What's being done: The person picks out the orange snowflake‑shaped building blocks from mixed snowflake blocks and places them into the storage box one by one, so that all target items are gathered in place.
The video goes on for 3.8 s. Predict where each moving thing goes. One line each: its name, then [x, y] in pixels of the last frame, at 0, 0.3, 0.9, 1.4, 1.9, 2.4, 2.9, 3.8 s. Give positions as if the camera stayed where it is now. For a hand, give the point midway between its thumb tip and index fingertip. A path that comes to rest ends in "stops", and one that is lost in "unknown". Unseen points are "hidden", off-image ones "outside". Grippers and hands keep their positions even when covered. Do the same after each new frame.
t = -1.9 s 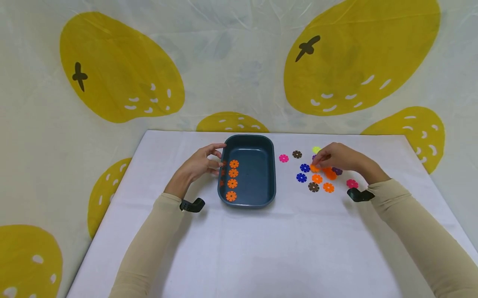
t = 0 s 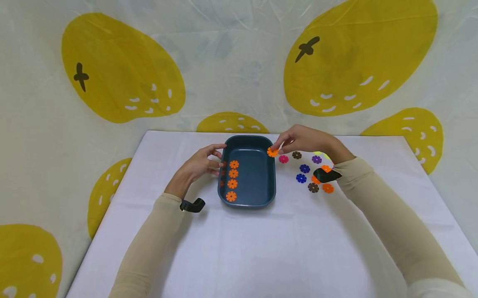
orange snowflake block: [273, 151] [266, 151] [256, 150] [250, 152] [246, 154] [242, 156] [238, 156] [236, 154]
right hand: [281, 152] [273, 151] [264, 149] [256, 151] [252, 152] [248, 155] [245, 157] [247, 154]

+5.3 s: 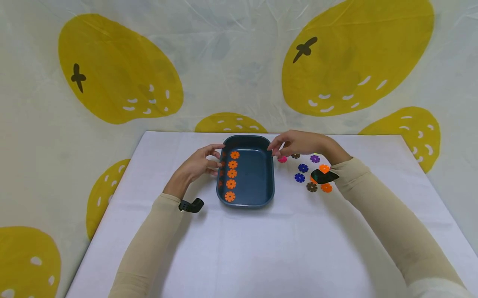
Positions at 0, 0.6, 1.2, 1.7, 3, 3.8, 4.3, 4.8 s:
right hand: [277, 153] [288, 156] [298, 165] [307, 171] [320, 178] [320, 180] [321, 179] [324, 179]

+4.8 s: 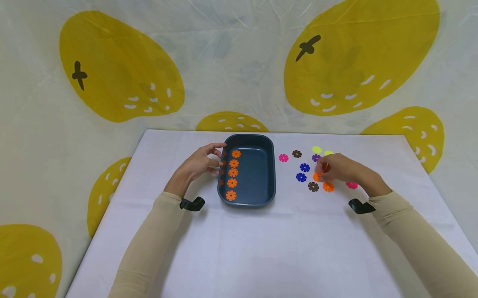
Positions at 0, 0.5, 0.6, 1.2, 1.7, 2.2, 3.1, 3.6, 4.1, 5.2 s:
orange snowflake block: [317, 176] [315, 177] [314, 176] [304, 169] [293, 165] [279, 162] [263, 166] [256, 168] [252, 173] [248, 191]
right hand: [325, 179] [323, 177] [322, 176] [312, 170] [299, 164] [286, 161] [269, 165] [261, 167] [256, 171] [252, 189]

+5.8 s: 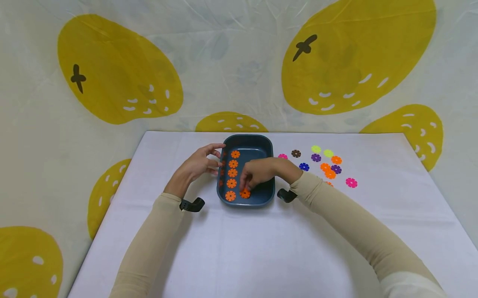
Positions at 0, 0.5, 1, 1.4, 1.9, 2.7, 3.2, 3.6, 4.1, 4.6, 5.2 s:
right hand: [248, 191] [248, 188] [255, 182] [261, 178] [276, 172] [296, 171] [312, 171] [323, 172] [333, 173] stops

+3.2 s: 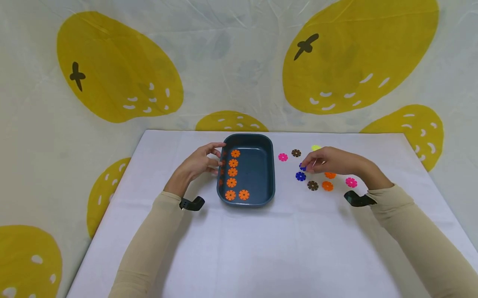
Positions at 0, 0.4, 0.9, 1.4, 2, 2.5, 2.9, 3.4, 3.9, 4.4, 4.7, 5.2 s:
orange snowflake block: [330, 175] [330, 175] [330, 175] [330, 175] [328, 173] [327, 173] [325, 174] [313, 169] [295, 163] [278, 162] [267, 163] [255, 167]
right hand: [312, 171] [323, 172] [334, 173] [337, 174] [334, 175] [334, 173] [331, 173] [318, 169] [302, 162] [285, 160] [274, 162] [261, 166]

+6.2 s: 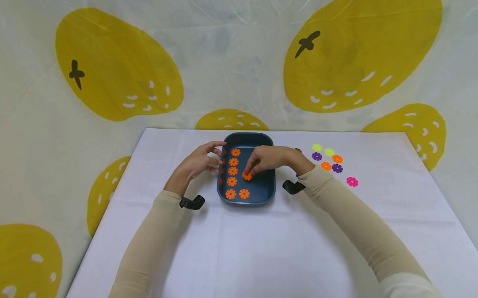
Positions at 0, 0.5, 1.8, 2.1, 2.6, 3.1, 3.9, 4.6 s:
right hand: [252, 175] [250, 179] [275, 158] [291, 156] [313, 157] [327, 162] [332, 166] [332, 167]

